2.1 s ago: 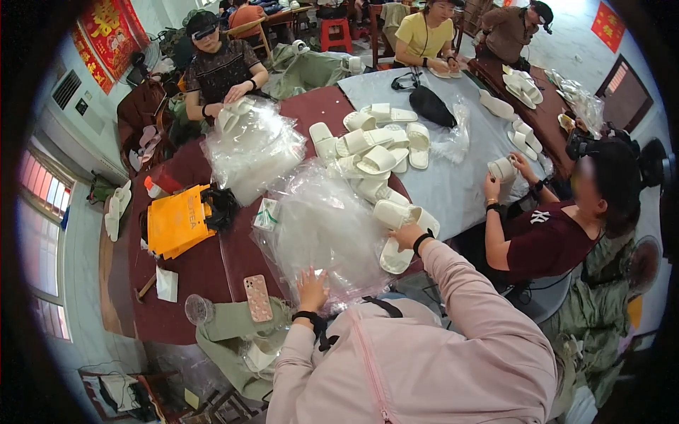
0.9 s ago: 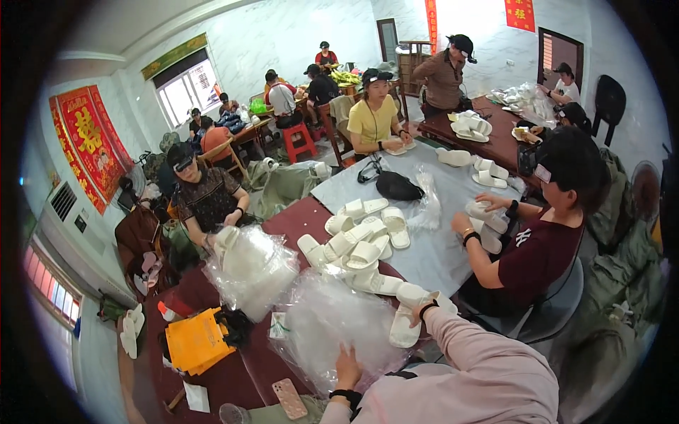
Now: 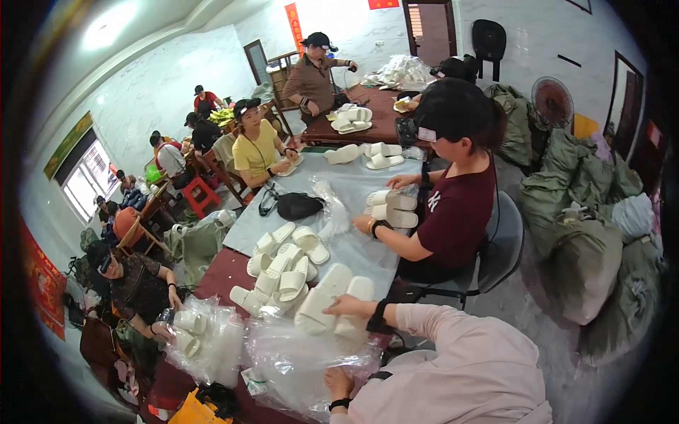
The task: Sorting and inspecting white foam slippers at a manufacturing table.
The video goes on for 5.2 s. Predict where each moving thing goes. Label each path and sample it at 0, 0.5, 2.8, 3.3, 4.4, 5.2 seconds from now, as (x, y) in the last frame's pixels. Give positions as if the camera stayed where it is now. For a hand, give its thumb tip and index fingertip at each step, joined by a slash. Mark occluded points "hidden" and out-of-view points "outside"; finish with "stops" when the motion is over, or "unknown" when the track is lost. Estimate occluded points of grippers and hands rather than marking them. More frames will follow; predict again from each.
pair of white foam slippers: (338, 303) (311, 356) (319, 375) (323, 373) (331, 324) (356, 330)
clear plastic bag: (308, 360) (308, 360) (299, 359) stops
left hand: (352, 374)/(338, 368) (330, 391)/(329, 383) (340, 382)/(333, 378) (328, 392)/(328, 389) (352, 385)/(340, 370) (325, 341)/(323, 333)
right hand: (323, 312)/(333, 313) (307, 353)/(304, 360) (343, 390)/(331, 384) (348, 388)/(339, 383) (356, 338)/(343, 332) (379, 340)/(367, 340)

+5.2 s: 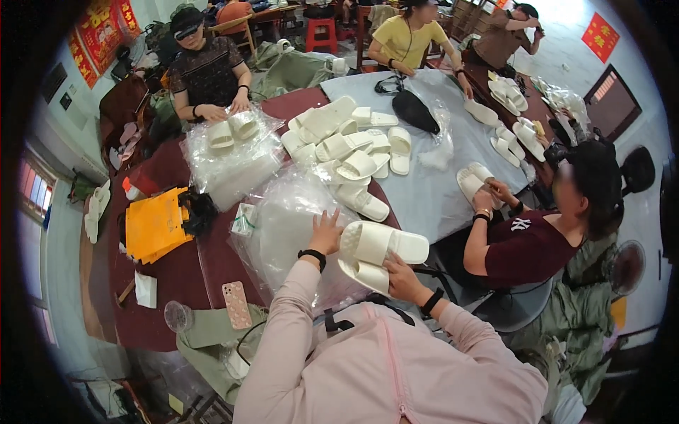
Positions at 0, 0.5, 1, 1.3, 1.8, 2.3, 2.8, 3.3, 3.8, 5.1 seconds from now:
pair of white foam slippers: (375, 254) (344, 241) (343, 237) (335, 239) (373, 221) (338, 279) (340, 267) (359, 251) (341, 286) (344, 274)
left hand: (334, 237)/(339, 229) (306, 257)/(304, 251) (308, 287)/(310, 272) (307, 283)/(303, 267) (309, 276)/(315, 262) (301, 264)/(302, 245) (290, 250)/(294, 231) (294, 251)/(302, 226) (290, 254)/(302, 231) (288, 234)/(284, 222)
right hand: (383, 280)/(374, 271) (350, 265)/(348, 259) (348, 259)/(344, 250) (339, 257)/(335, 244) (379, 236)/(376, 230) (346, 271)/(337, 269) (346, 266)/(342, 265) (373, 249)/(370, 249) (358, 279)/(349, 276) (355, 272)/(348, 268)

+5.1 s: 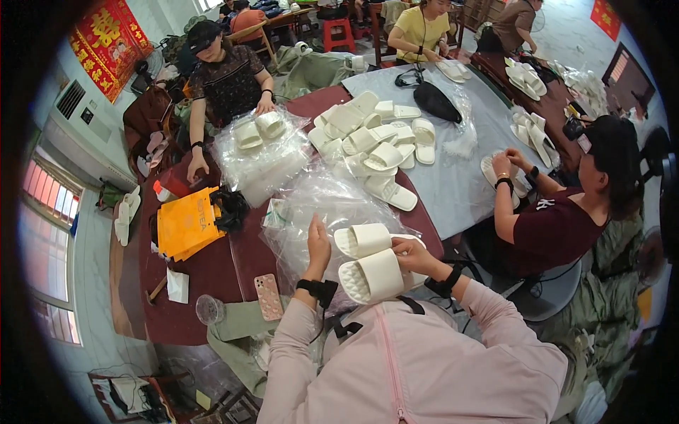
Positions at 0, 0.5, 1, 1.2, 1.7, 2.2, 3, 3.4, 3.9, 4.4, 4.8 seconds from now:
pair of white foam slippers: (377, 261) (384, 247) (387, 230) (387, 234) (388, 219) (368, 220) (350, 249) (350, 247) (347, 252) (342, 257) (340, 249)
left hand: (322, 224)/(319, 213) (344, 237)/(344, 222) (360, 238)/(358, 218) (362, 233)/(362, 212) (365, 246)/(373, 225) (345, 247)/(328, 228) (345, 272)/(352, 262) (353, 267)/(357, 259) (337, 265)/(346, 261) (326, 269)/(334, 268) (308, 258)/(318, 253)
right hand: (388, 258)/(381, 255) (395, 241)/(391, 239) (397, 236)/(393, 230) (393, 236)/(390, 233) (399, 222)/(396, 219) (371, 242)/(374, 232) (351, 259)/(358, 246) (357, 253)/(359, 244) (377, 236)/(377, 225) (371, 241)/(372, 242) (365, 234)/(369, 231)

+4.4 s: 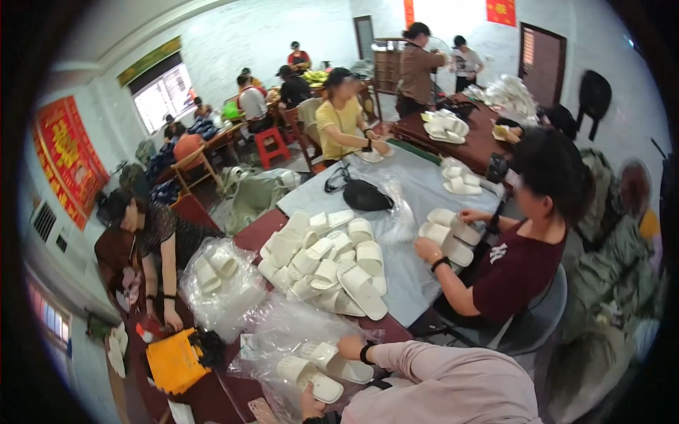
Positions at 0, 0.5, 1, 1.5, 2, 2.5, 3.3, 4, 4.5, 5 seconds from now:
pair of white foam slippers: (320, 369) (314, 364) (319, 364) (318, 374) (321, 372) (320, 372) (315, 414) outside outside outside
clear plastic bag: (301, 347) (299, 347) (306, 344) (300, 353) (303, 355) (303, 358) (316, 407) outside outside outside
left hand: (310, 382)/(318, 379) (288, 377)/(296, 372) (291, 379)/(299, 374) (299, 388)/(307, 383) (301, 385)/(309, 380) (295, 389)/(304, 383) outside outside outside outside
right hand: (343, 349)/(344, 349) (331, 346)/(335, 343) (333, 343)/(334, 344) (334, 356)/(339, 359) (340, 353)/(347, 354) (336, 340)/(339, 341) (317, 364)/(327, 367) outside outside outside

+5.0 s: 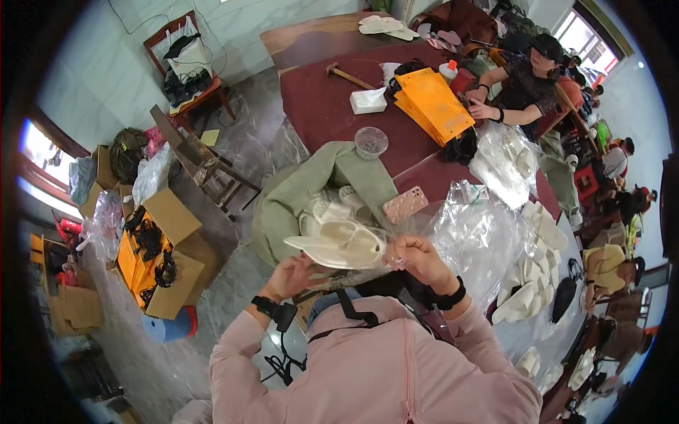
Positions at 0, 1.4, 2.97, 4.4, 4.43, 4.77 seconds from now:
pair of white foam slippers: (339, 246) (368, 238) (334, 230) (357, 253) (355, 254) (323, 225)
clear plastic bag: (353, 244) (380, 242) (342, 232) (361, 254) (359, 255) (330, 232)
left hand: (300, 254)/(321, 250) (336, 206)/(328, 211) (354, 257)/(352, 257) (286, 246)/(281, 250) (276, 246)/(273, 248) (245, 254)/(246, 250)
right hand: (397, 251)/(399, 260) (469, 241)/(464, 249) (351, 239)/(345, 249) (382, 271)/(386, 254) (379, 270)/(383, 253) (330, 234)/(333, 220)

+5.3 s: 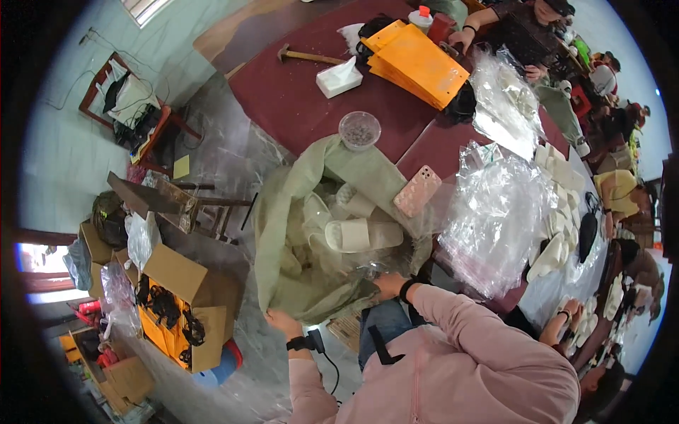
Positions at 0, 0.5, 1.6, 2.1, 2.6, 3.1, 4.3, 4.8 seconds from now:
green woven sack: (327, 233) (340, 228) (555, 261) stops
clear plastic bag: (494, 217) (494, 217) (494, 217) (500, 213) (503, 212) (501, 212) (513, 223) (500, 217)
left hand: (268, 308)/(267, 302) (258, 316)/(254, 306) (473, 220)/(476, 212) (500, 246)/(502, 229) (482, 225)/(476, 220) (483, 221)/(481, 224) (490, 178)/(484, 178) (457, 193)/(455, 181)
right hand: (379, 299)/(375, 282) (423, 244)/(428, 224) (482, 254)/(491, 240) (502, 243)/(498, 241) (506, 237)/(499, 242) (518, 238)/(505, 233) (542, 247)/(540, 246) (528, 238)/(523, 236)

